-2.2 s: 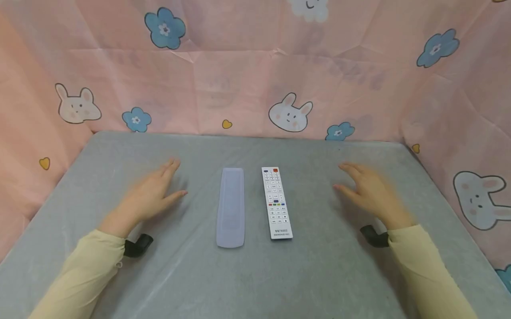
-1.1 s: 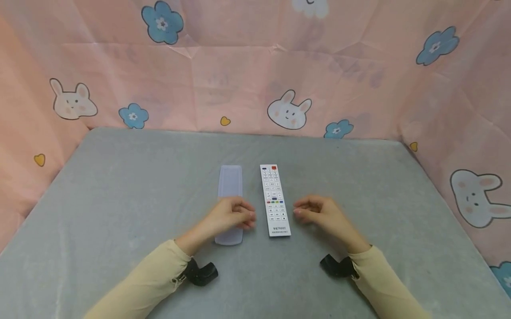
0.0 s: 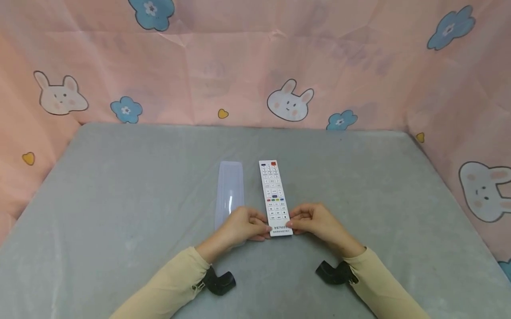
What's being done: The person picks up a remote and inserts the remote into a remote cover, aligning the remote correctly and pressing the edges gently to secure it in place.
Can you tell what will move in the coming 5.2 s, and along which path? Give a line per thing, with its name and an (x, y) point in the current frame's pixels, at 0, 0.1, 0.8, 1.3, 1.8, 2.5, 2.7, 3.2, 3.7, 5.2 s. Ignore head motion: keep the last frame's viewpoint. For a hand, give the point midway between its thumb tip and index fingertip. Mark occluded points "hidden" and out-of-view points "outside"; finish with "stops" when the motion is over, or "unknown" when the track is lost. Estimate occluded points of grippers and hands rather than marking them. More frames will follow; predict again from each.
white and purple remote control: (275, 197) (275, 197) (275, 191) (278, 186) (282, 181) (284, 177) (280, 181) (277, 179) (282, 183) (281, 189)
left hand: (278, 224) (277, 226) (278, 223) (278, 218) (279, 214) (281, 208) (280, 206) (280, 207) (282, 209) (289, 211)
right hand: (294, 221) (294, 221) (295, 219) (295, 214) (295, 211) (297, 208) (295, 211) (297, 207) (299, 205) (292, 207)

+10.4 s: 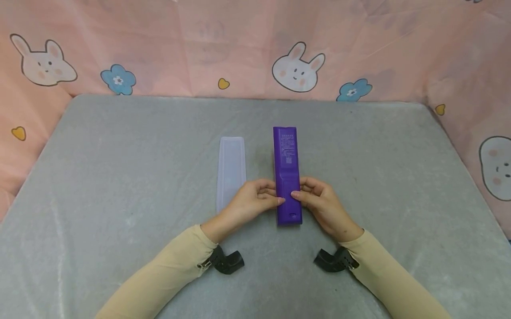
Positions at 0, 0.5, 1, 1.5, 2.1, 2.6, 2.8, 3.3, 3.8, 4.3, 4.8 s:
translucent silicone remote cover: (232, 178) (232, 178) (232, 178) (232, 178) (233, 180) (228, 179) (229, 178) (228, 170) (233, 168) (237, 170) (241, 164)
left hand: (289, 195) (268, 171) (255, 166) (239, 159) (242, 164) (237, 161) (236, 160) (239, 157) (247, 151) (251, 155) (249, 146)

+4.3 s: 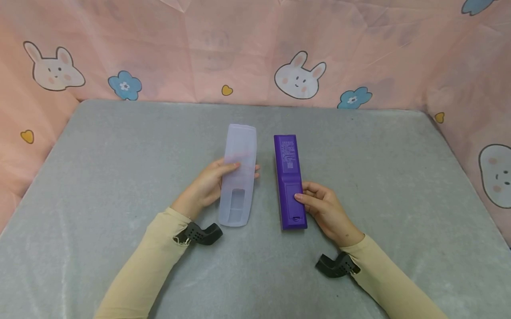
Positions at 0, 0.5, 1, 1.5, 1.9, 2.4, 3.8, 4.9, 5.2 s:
white and purple remote control: (290, 182) (289, 181) (290, 181) (290, 183) (291, 183) (284, 189) (277, 196) (275, 203) (277, 201)
translucent silicone remote cover: (238, 175) (243, 169) (243, 166) (241, 161) (239, 160) (238, 159) (223, 145) (231, 149) (230, 148)
left hand: (253, 160) (251, 150) (256, 158) (255, 156) (251, 152) (248, 152) (240, 142) (246, 146) (246, 145)
right hand: (301, 193) (301, 193) (304, 191) (306, 191) (304, 190) (300, 196) (290, 204) stops

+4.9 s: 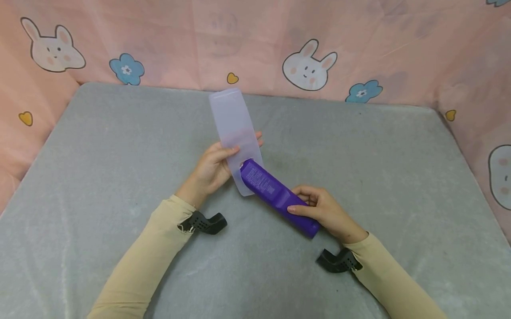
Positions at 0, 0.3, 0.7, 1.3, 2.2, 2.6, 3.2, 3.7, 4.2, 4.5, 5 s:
translucent silicone remote cover: (237, 142) (236, 141) (235, 141) (238, 141) (238, 138) (238, 139) (239, 138) (245, 135) (245, 137) (248, 137) (251, 134)
left hand: (252, 139) (251, 137) (251, 136) (254, 138) (253, 135) (252, 133) (252, 134) (264, 142) (263, 143) (265, 143) (263, 148)

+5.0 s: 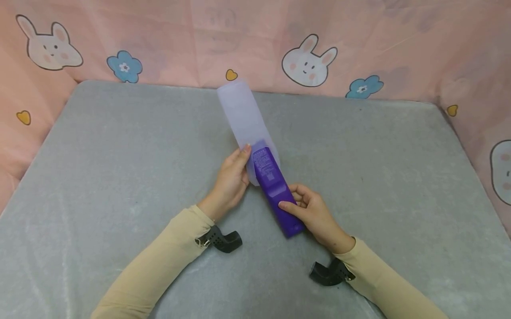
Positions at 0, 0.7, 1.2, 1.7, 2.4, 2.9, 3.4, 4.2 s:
translucent silicone remote cover: (250, 132) (257, 135) (260, 137) (258, 135) (257, 138) stops
left hand: (262, 145) (271, 151) (269, 151) (267, 150) (267, 149) (268, 145) (267, 144) (273, 149)

